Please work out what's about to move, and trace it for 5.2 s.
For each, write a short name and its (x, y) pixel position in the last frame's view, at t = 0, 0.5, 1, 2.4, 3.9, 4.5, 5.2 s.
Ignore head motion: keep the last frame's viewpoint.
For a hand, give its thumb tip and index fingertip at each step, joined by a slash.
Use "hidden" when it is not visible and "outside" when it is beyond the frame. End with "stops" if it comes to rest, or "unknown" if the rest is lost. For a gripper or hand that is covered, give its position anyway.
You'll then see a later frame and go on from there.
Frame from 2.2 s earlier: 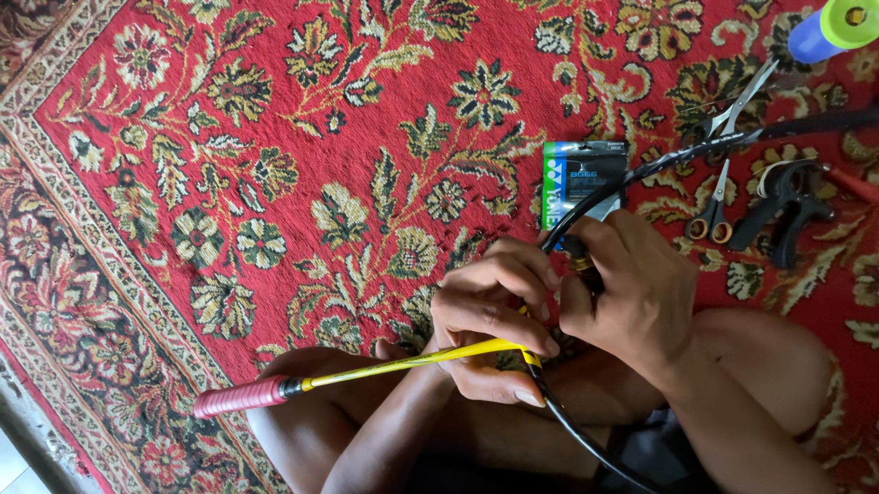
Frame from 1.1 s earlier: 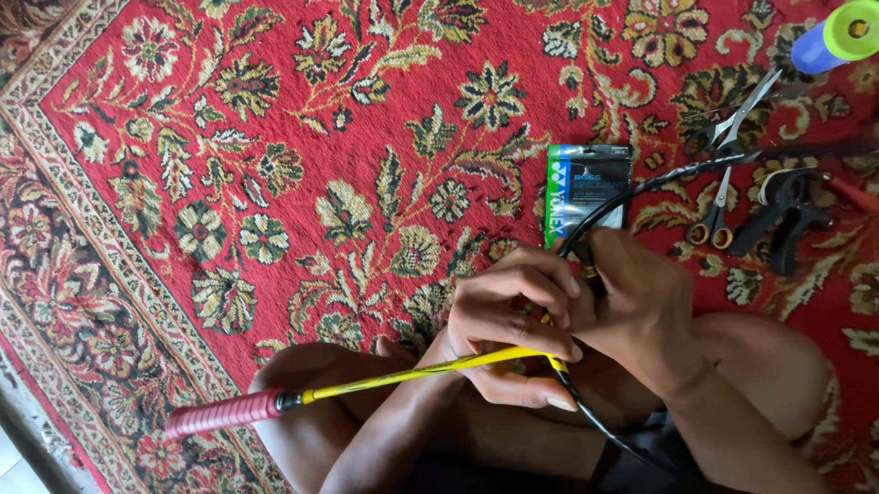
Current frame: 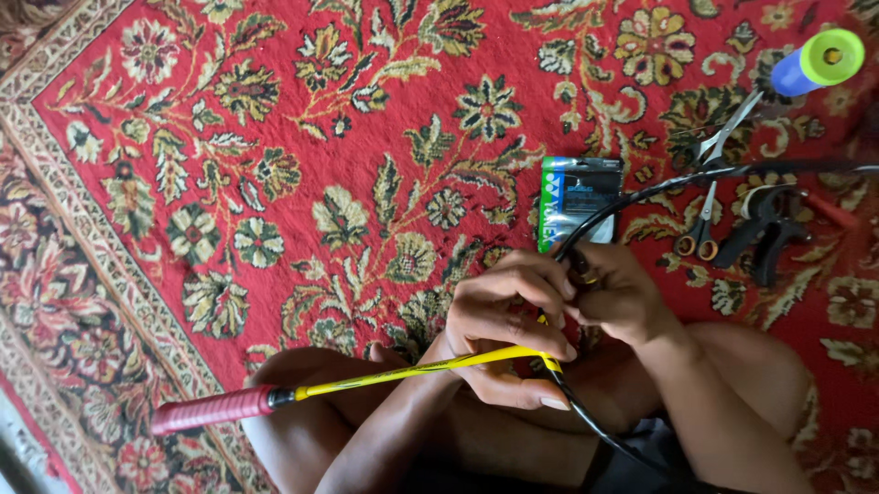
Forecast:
yellow and black unstrung badminton racket: (538, 349) (502, 307) (460, 252) (414, 298) (463, 185) (581, 187) (589, 170)
pliers with yellow and black handles: (581, 270) (573, 251) (699, 209) (819, 360) (694, 449) (550, 305) (524, 320)
left hand: (560, 407)/(570, 355) (523, 351)/(530, 312) (477, 276)/(480, 255) (415, 314)/(436, 250) (482, 354)/(511, 330) (497, 320)/(506, 318) (501, 330)/(506, 329)
right hand: (564, 312)/(574, 297) (575, 297)/(555, 269) (752, 164)/(675, 164) (774, 401)/(694, 318) (650, 426)/(635, 411) (541, 317)/(526, 278) (514, 339)/(508, 299)

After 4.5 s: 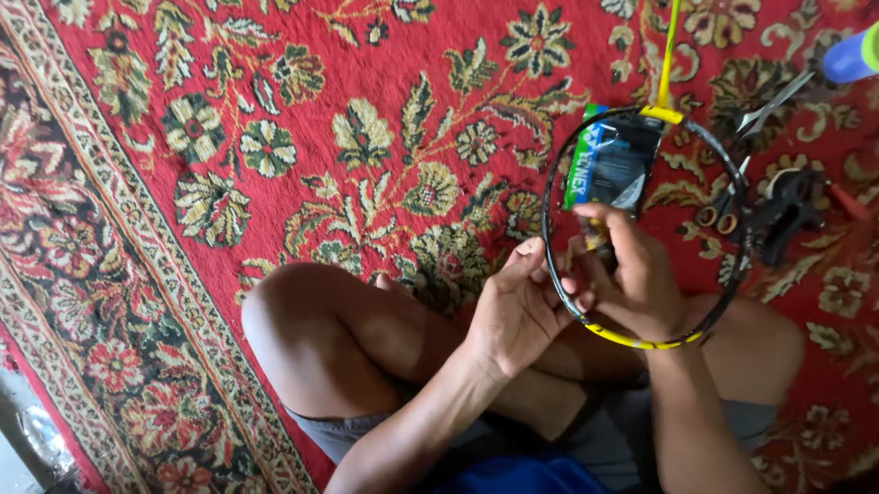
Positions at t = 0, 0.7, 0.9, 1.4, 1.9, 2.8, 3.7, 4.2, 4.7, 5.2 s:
yellow and black unstrung badminton racket: (662, 114) (668, 100) (670, 98) (675, 99) (651, 109) (614, 132) (607, 122) (601, 118) (501, 109) (678, 117)
pliers with yellow and black handles: (596, 239) (567, 251) (567, 253) (570, 253) (565, 256) (568, 263) (575, 250) (629, 257) (664, 243) (681, 269)
left hand: (538, 248)/(547, 248) (536, 261)/(542, 260) (536, 262)/(543, 261) (539, 262)/(544, 262) (536, 270)/(540, 266) (539, 277)/(545, 274) (513, 261)/(526, 254) (459, 216)/(471, 211) (444, 215)/(472, 195) (543, 283)/(529, 232)
right hand: (583, 251)/(576, 208) (555, 268)/(550, 229) (557, 270)/(552, 230) (560, 266)/(549, 228) (561, 294)/(552, 227) (555, 295)/(551, 238) (583, 269)/(537, 245) (650, 221)/(612, 220) (657, 228)/(648, 204) (722, 244)/(707, 214)

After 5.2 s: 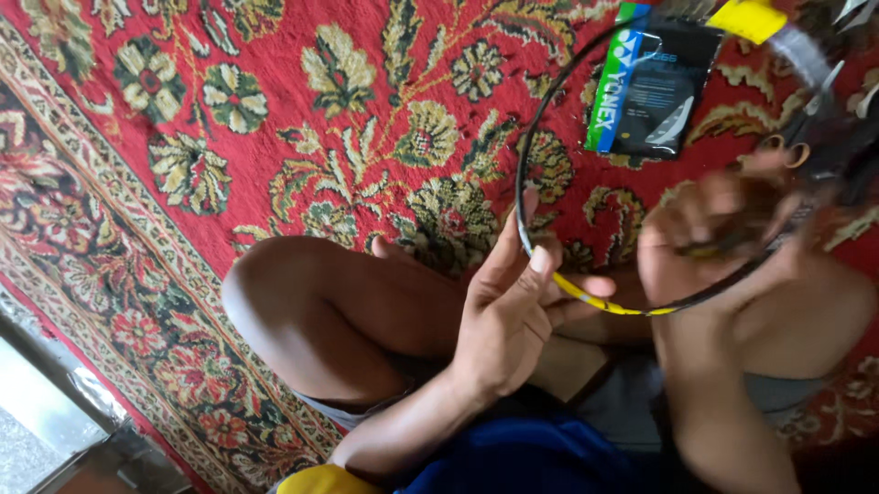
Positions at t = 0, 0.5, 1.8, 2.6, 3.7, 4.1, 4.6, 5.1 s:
yellow and black unstrung badminton racket: (747, 19) (779, 21) (777, 15) (791, 13) (679, 7) outside outside (723, 45)
pliers with yellow and black handles: (728, 233) (587, 241) (568, 257) (566, 249) (560, 253) (580, 242) (609, 222) (712, 276)
left hand: (546, 263)/(531, 193) (545, 263)/(539, 220) (546, 268)/(545, 237) (549, 267)/(545, 233) (447, 190)/(445, 153) (445, 189)/(423, 145) (442, 219)/(426, 171) (560, 289)/(550, 249)
right hand: (790, 201)/(772, 160) (563, 262)/(573, 234) (573, 245)/(568, 281) (567, 282)/(554, 277) (557, 279)/(540, 236) (574, 267)/(561, 256) (574, 228)/(567, 206) (747, 258)/(711, 201)

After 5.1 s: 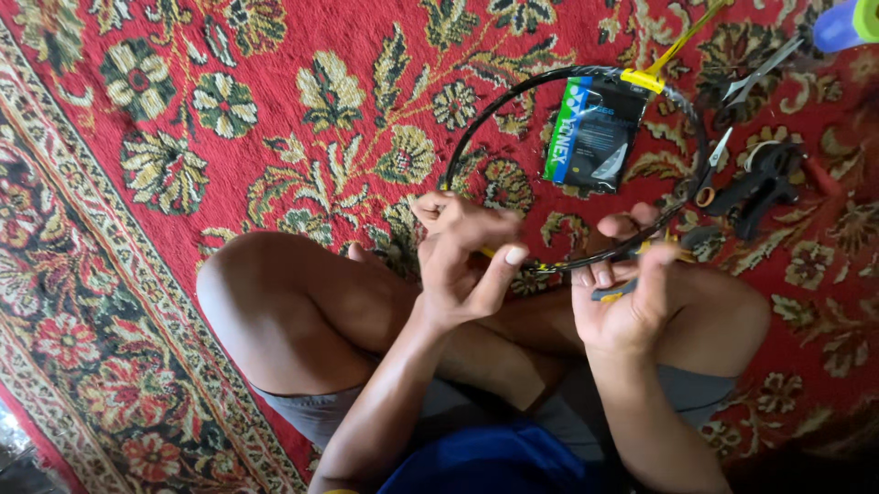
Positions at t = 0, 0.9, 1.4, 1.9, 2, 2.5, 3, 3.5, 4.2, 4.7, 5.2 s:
yellow and black unstrung badminton racket: (643, 80) (681, 96) (710, 95) (713, 101) (714, 102) (716, 106) (719, 105) (716, 103) (710, 104) stops
pliers with yellow and black handles: (643, 268) (566, 233) (540, 216) (543, 221) (542, 222) (541, 233) (538, 250) (537, 232) (552, 241) (529, 245) (526, 252)
left hand: (528, 254)/(520, 219) (493, 239)/(495, 186) (518, 259)/(515, 208) (524, 273)/(524, 221) (525, 274)/(524, 221) (529, 281)/(521, 222) (528, 283)/(525, 226) (523, 278)/(523, 222) (511, 273)/(506, 225) stops
right hand: (668, 251)/(640, 208) (598, 215)/(541, 218) (534, 227)/(531, 205) (541, 227)/(528, 214) (538, 225)/(530, 214) (529, 239)/(523, 229) (533, 286)/(520, 276) (523, 245)/(522, 234) (534, 273)/(539, 269) (518, 244)/(512, 240) (514, 252)/(511, 251)

